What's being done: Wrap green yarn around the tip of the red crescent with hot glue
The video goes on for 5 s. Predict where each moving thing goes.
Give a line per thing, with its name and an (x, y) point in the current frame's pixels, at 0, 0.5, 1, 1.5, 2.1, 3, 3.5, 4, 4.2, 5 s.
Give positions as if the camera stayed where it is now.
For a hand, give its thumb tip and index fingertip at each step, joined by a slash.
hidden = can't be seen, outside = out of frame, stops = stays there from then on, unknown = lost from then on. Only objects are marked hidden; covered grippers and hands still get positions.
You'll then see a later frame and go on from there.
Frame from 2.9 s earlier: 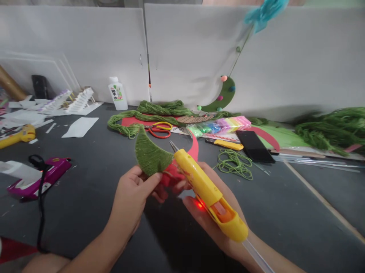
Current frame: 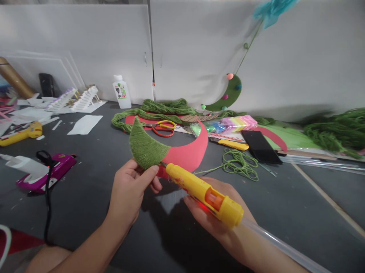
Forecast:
red crescent partly wrapped in green yarn: (168, 157) (167, 157) (167, 157) (166, 157) (143, 141) (184, 178) (185, 180) (186, 185) (187, 187) (187, 190)
yellow hot glue gun: (201, 191) (200, 191) (199, 189) (199, 189) (172, 200) (176, 210) stops
loose strand of green yarn: (238, 163) (238, 163) (238, 163) (238, 163) (238, 163) (249, 167) (243, 167) (250, 169) (249, 168) (246, 168)
left hand: (160, 165)/(156, 168) (160, 165)/(156, 167) (160, 165)/(156, 166) (160, 166)/(156, 167) (141, 148)/(134, 150) (181, 185)/(178, 186) (179, 180)/(179, 180) (180, 183)/(182, 184) (181, 184)/(184, 184) (181, 188)/(182, 187)
right hand: (189, 195)/(190, 207) (189, 196)/(195, 210) (189, 195)/(195, 208) (190, 197)/(199, 210) (184, 214)/(180, 207) (189, 187)/(188, 194) (192, 189)/(196, 199) (197, 183)/(194, 188) (196, 181)/(198, 186) (198, 184)/(203, 192)

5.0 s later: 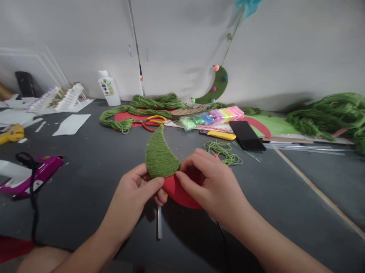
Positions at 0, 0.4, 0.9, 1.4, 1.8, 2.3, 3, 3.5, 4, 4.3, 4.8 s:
red crescent partly wrapped in green yarn: (172, 178) (171, 180) (171, 178) (170, 179) (171, 176) (170, 177) (177, 169) (176, 170) (172, 174) (170, 182) (169, 186)
loose strand of green yarn: (224, 152) (223, 154) (221, 154) (219, 156) (219, 156) (220, 156) (228, 156) (236, 161) (233, 161) (234, 163) (231, 164)
left hand: (166, 177)/(167, 176) (163, 178)/(166, 176) (165, 177)/(168, 169) (165, 174)/(168, 173) (160, 174)/(162, 176) (160, 172)/(158, 176) (145, 165)/(144, 166) (154, 164)/(154, 161) (154, 165)/(153, 165) (165, 179)/(167, 171) (167, 182)/(169, 175)
right hand: (182, 172)/(186, 178) (180, 173)/(181, 171) (182, 172)/(187, 175) (180, 173)/(186, 177) (182, 171)/(189, 175) (181, 172)/(187, 176) (182, 165)/(190, 168) (181, 168)/(189, 170) (179, 171)/(186, 174) (178, 177)/(185, 181) (177, 179)/(183, 183)

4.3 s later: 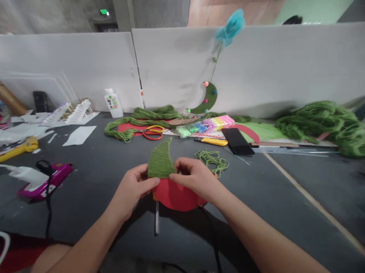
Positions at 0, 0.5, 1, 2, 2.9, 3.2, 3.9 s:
red crescent partly wrapped in green yarn: (165, 180) (165, 184) (166, 186) (136, 153) (152, 134) (158, 138) (161, 138)
yellow hot glue gun: (155, 197) (155, 197) (155, 197) (155, 197) (155, 197) (155, 197) (165, 193)
loose strand of green yarn: (213, 162) (212, 163) (212, 163) (228, 166) (211, 146) (203, 134) (205, 138)
left hand: (161, 178)/(163, 172) (163, 181)/(165, 175) (164, 185)/(164, 181) (133, 154)/(123, 162) (151, 132)/(144, 135) (153, 135)/(146, 141) (159, 136)/(156, 137)
right hand: (173, 176)/(178, 178) (172, 178)/(176, 181) (172, 181)/(174, 187) (192, 160)/(184, 154) (191, 157)/(184, 158) (188, 157)/(182, 154) (176, 168)/(169, 164)

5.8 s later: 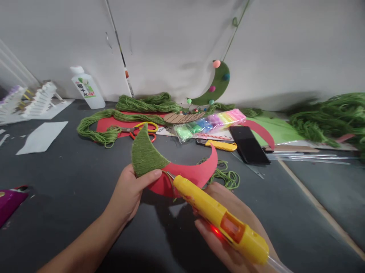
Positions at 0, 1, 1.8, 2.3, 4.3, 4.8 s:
yellow hot glue gun: (216, 214) (210, 202) (210, 200) (209, 200) hidden hidden
right hand: (198, 211)/(196, 216) (201, 203)/(198, 207) stops

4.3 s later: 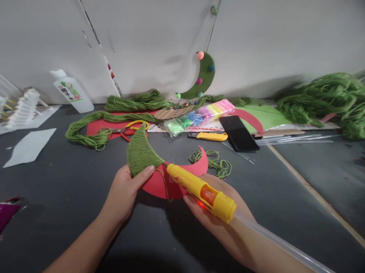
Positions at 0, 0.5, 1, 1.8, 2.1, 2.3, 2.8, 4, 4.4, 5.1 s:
red crescent partly wrapped in green yarn: (161, 171) (161, 171) (163, 171) (130, 152) (134, 155) (136, 156) (146, 161) (145, 168) (146, 171) (147, 173)
yellow hot glue gun: hidden hidden (196, 187) (145, 213) (150, 215) stops
left hand: (155, 166)/(157, 158) (155, 166)/(157, 158) (156, 165)/(158, 158) (124, 149)/(118, 156) (132, 154)/(126, 166) (135, 154)/(132, 163) (141, 158)/(138, 165) (146, 162)/(146, 155) (146, 168)/(143, 158) (146, 165)/(144, 160)

